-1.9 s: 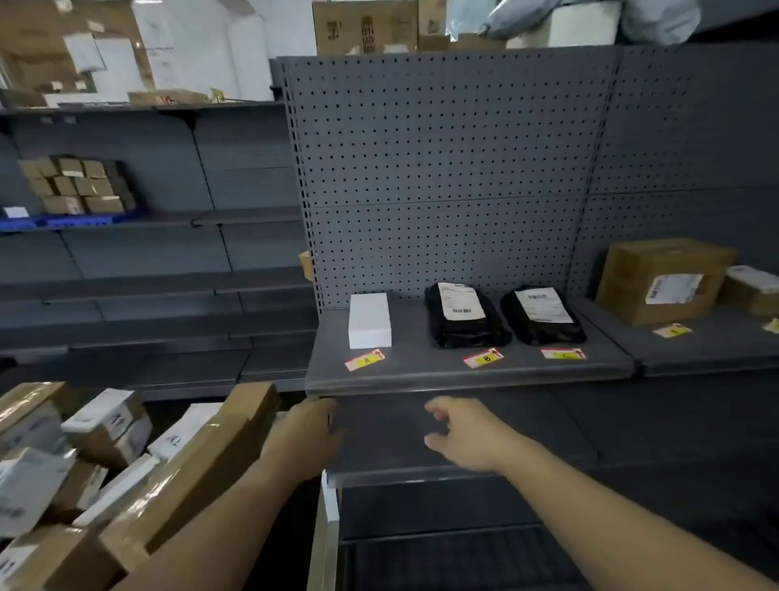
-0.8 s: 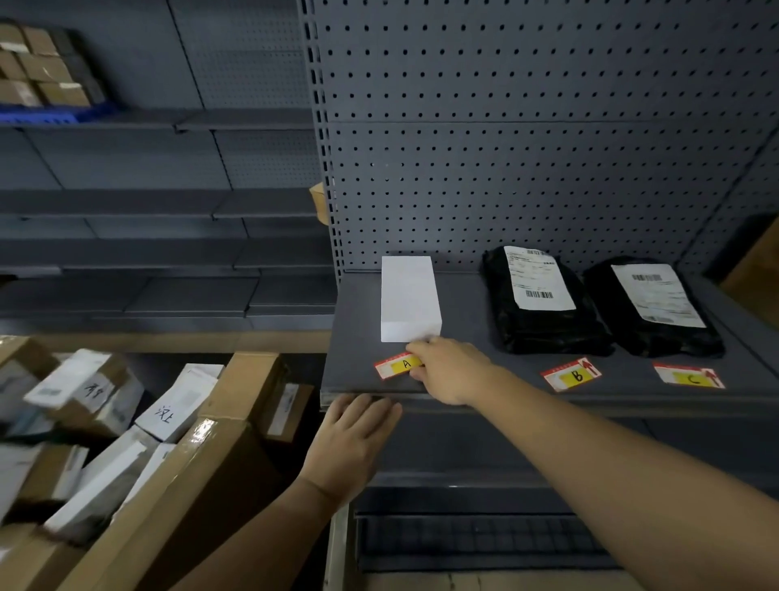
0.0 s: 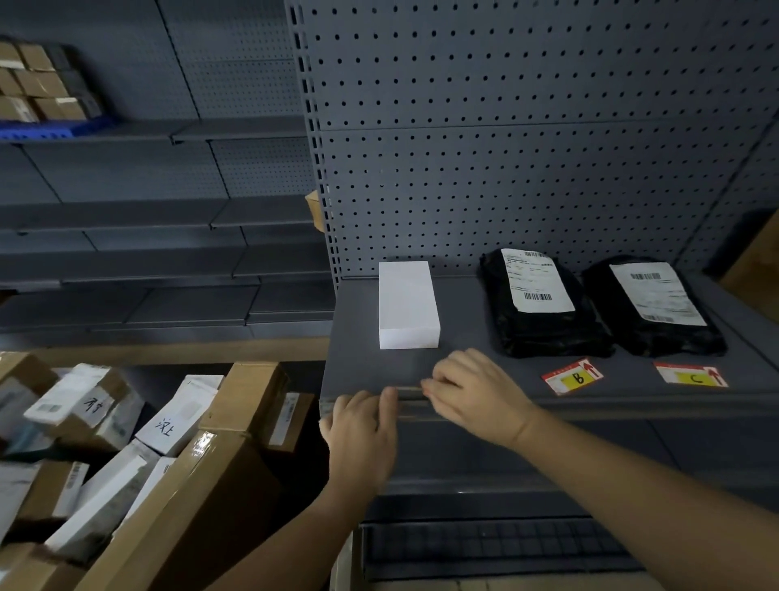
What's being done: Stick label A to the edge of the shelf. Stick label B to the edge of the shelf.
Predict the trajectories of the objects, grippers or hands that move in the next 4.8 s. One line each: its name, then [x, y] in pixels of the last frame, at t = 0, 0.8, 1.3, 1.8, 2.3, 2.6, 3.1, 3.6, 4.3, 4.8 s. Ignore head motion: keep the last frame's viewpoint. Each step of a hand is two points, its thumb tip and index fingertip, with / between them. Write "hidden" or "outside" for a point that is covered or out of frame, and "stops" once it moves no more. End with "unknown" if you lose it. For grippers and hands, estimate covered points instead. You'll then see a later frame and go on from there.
red and yellow label B: [572, 377] [572, 377] [572, 377] [572, 377] [572, 377] [574, 375] [570, 375] [584, 381] [607, 389] [587, 403]
left hand: [387, 389]/[399, 421] [382, 395]/[396, 405] [394, 425]/[400, 418] [391, 435]/[398, 411] [488, 393]/[486, 387] [571, 368]/[561, 375] [570, 380]/[559, 370] [568, 372]/[573, 366] [548, 416]/[563, 401] [566, 421]/[568, 415]
right hand: [429, 383]/[435, 386] [427, 399]/[424, 395] [437, 390]/[436, 397] [436, 406]/[436, 415] [525, 392]/[525, 384] [618, 380]/[611, 378] [611, 370]/[604, 361] [617, 375]/[614, 378] [648, 390]/[640, 387] [621, 391]/[618, 393]

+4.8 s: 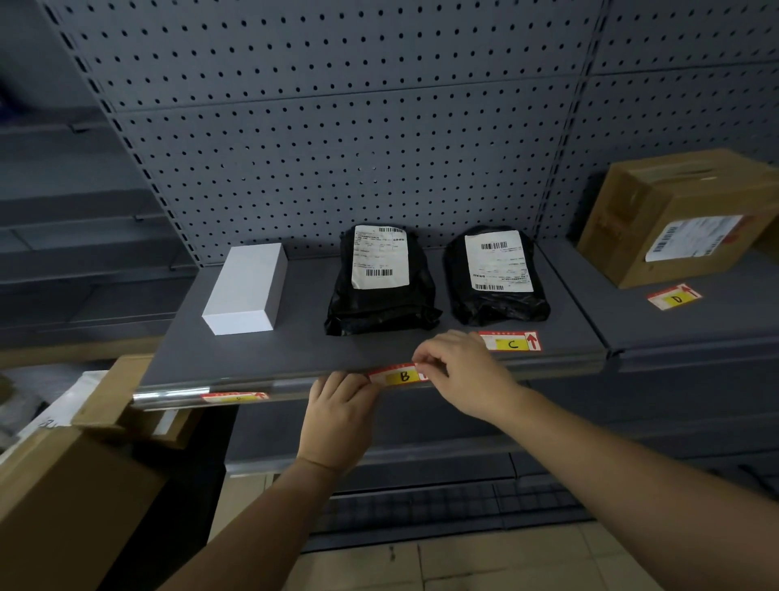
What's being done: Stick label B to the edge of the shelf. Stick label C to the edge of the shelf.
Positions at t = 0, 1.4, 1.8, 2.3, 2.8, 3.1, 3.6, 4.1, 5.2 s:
red and yellow label C: [509, 341] [511, 342] [510, 344] [511, 342] [541, 340] [545, 342] [537, 361] [538, 370] [540, 368]
left hand: [375, 394]/[377, 388] [497, 336]/[490, 337] [502, 341]/[499, 334] [505, 342]/[499, 319] [508, 380]/[514, 363] [496, 381]/[514, 362] [503, 392]/[521, 369] [505, 401]/[527, 371] [678, 311]/[660, 310]
right hand: [417, 363]/[415, 364] [552, 335]/[547, 331] [537, 340]/[531, 324] [542, 333]/[543, 338] [573, 325]/[563, 325] [574, 330]/[564, 327] [563, 344]/[553, 345] [569, 364]/[562, 367] [735, 314]/[722, 309]

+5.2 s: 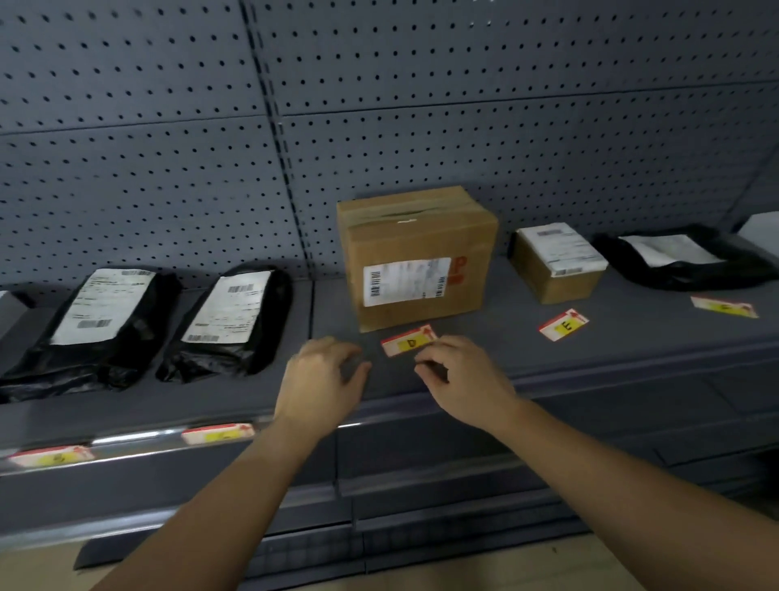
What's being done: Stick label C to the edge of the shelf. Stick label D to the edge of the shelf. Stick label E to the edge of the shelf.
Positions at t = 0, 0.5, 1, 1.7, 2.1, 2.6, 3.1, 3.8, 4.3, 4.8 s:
red and yellow label D: [409, 340] [407, 340] [420, 342] [450, 360] [450, 371] [440, 397] [436, 404] [416, 407] stops
red and yellow label E: [564, 324] [564, 324] [564, 324] [564, 324] [564, 324] [564, 324] [564, 324] [564, 324] [567, 323] [624, 322]
left hand: [363, 365]/[357, 361] [404, 347]/[389, 337] [394, 338]/[398, 340] [411, 415]/[411, 398] [394, 416]/[410, 397] [399, 420]/[418, 406] [398, 419]/[414, 404] [533, 364]/[530, 356] [563, 327]/[544, 325] [588, 318]/[598, 320]
right hand: [419, 365]/[417, 359] [473, 354]/[467, 341] [454, 343]/[450, 321] [476, 355]/[471, 350] [476, 365]/[470, 358] [461, 387]/[458, 386] [460, 399]/[457, 399] [584, 353]/[578, 350] [656, 331]/[643, 316] [630, 318]/[630, 318]

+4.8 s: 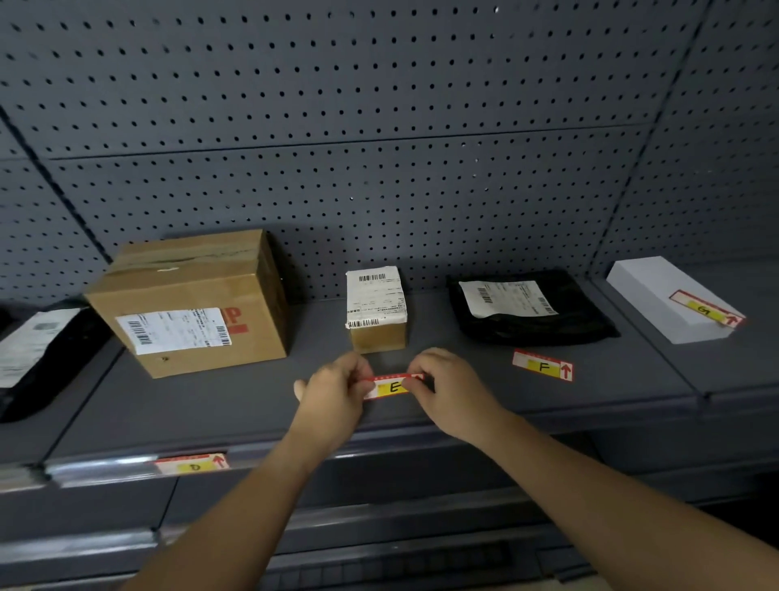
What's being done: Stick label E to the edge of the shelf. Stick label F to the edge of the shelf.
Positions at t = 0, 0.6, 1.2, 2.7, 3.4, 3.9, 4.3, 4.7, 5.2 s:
red and yellow label E: [392, 385] [394, 419] [387, 434] [393, 445] [414, 439] stops
red and yellow label F: [543, 364] [543, 364] [543, 364] [543, 364] [554, 366] [552, 363] [573, 364] [615, 372] [632, 396]
left hand: [363, 377]/[364, 382] [355, 456]/[364, 434] [352, 465]/[369, 444] [356, 466]/[369, 444] [537, 354]/[532, 355] [533, 354]/[533, 345] [552, 360]/[548, 343] [571, 434]/[571, 414] [551, 434]/[568, 418]
right hand: [403, 380]/[406, 380] [414, 413]/[408, 411] [402, 425]/[397, 423] [419, 443]/[407, 429] [579, 367]/[574, 362] [569, 365]/[564, 356] [585, 359]/[581, 360] [628, 366]/[623, 367] [634, 387]/[635, 389]

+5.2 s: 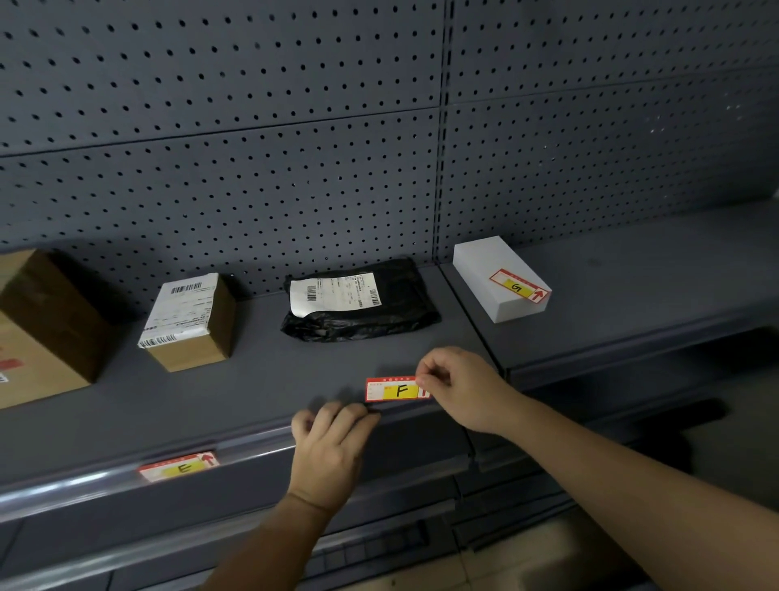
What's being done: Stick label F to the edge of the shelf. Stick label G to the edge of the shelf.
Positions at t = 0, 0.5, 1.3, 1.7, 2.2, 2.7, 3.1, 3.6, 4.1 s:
red and yellow label F: [398, 389] [397, 411] [407, 407] [421, 402] stops
red and yellow label G: [520, 286] [520, 286] [520, 286] [519, 284] [516, 296] [558, 315] [560, 333] [563, 342] [558, 359]
left hand: [357, 431]/[372, 413] [370, 431]/[380, 417] [369, 431]/[378, 418] [476, 307]/[482, 294] [513, 304]/[521, 274] [559, 368]/[560, 355] [541, 380]/[554, 359] [545, 377]/[563, 362] [538, 386]/[553, 369]
right hand: [419, 377]/[418, 379] [413, 397]/[415, 402] [430, 392]/[427, 390] [536, 303]/[543, 301] [548, 287]/[563, 288] [589, 310]/[580, 301] [592, 326]/[585, 318] [594, 332]/[585, 328] [590, 347]/[588, 346]

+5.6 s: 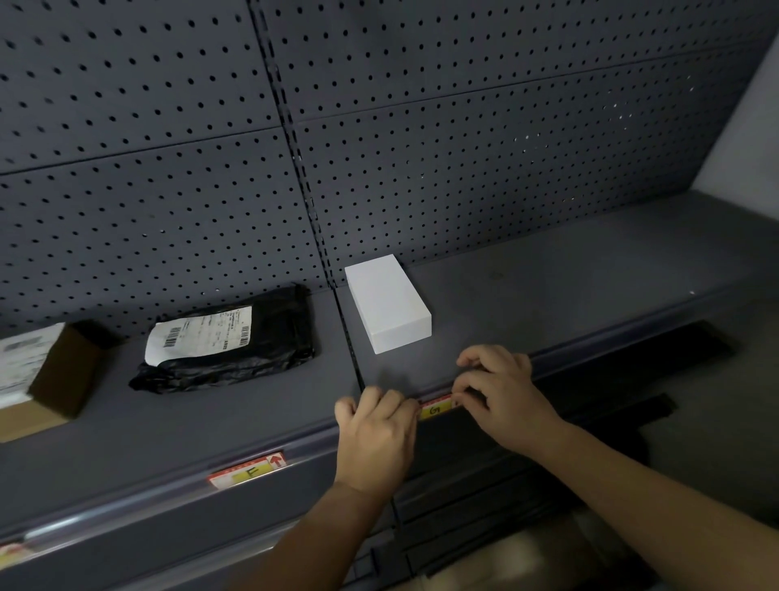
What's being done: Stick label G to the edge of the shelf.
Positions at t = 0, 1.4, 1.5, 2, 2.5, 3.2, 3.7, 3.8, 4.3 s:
red and yellow label F: [247, 470] [247, 470] [230, 475] [220, 478] [207, 484] [210, 482] [202, 488] [188, 494] [135, 510]
left hand: [409, 414]/[412, 413] [234, 478]/[236, 456] [222, 483]/[225, 460] [221, 479]/[223, 477] [205, 484]/[211, 485] [207, 483]/[216, 480] [204, 488]/[214, 485] [191, 493]/[202, 486] outside
right hand: [459, 401]/[461, 402] [289, 459]/[287, 446] [273, 463]/[272, 454] [271, 458]/[269, 459] [255, 465]/[258, 472] [257, 462]/[257, 469] [253, 465]/[253, 467] [236, 471]/[236, 469] outside/[7, 542]

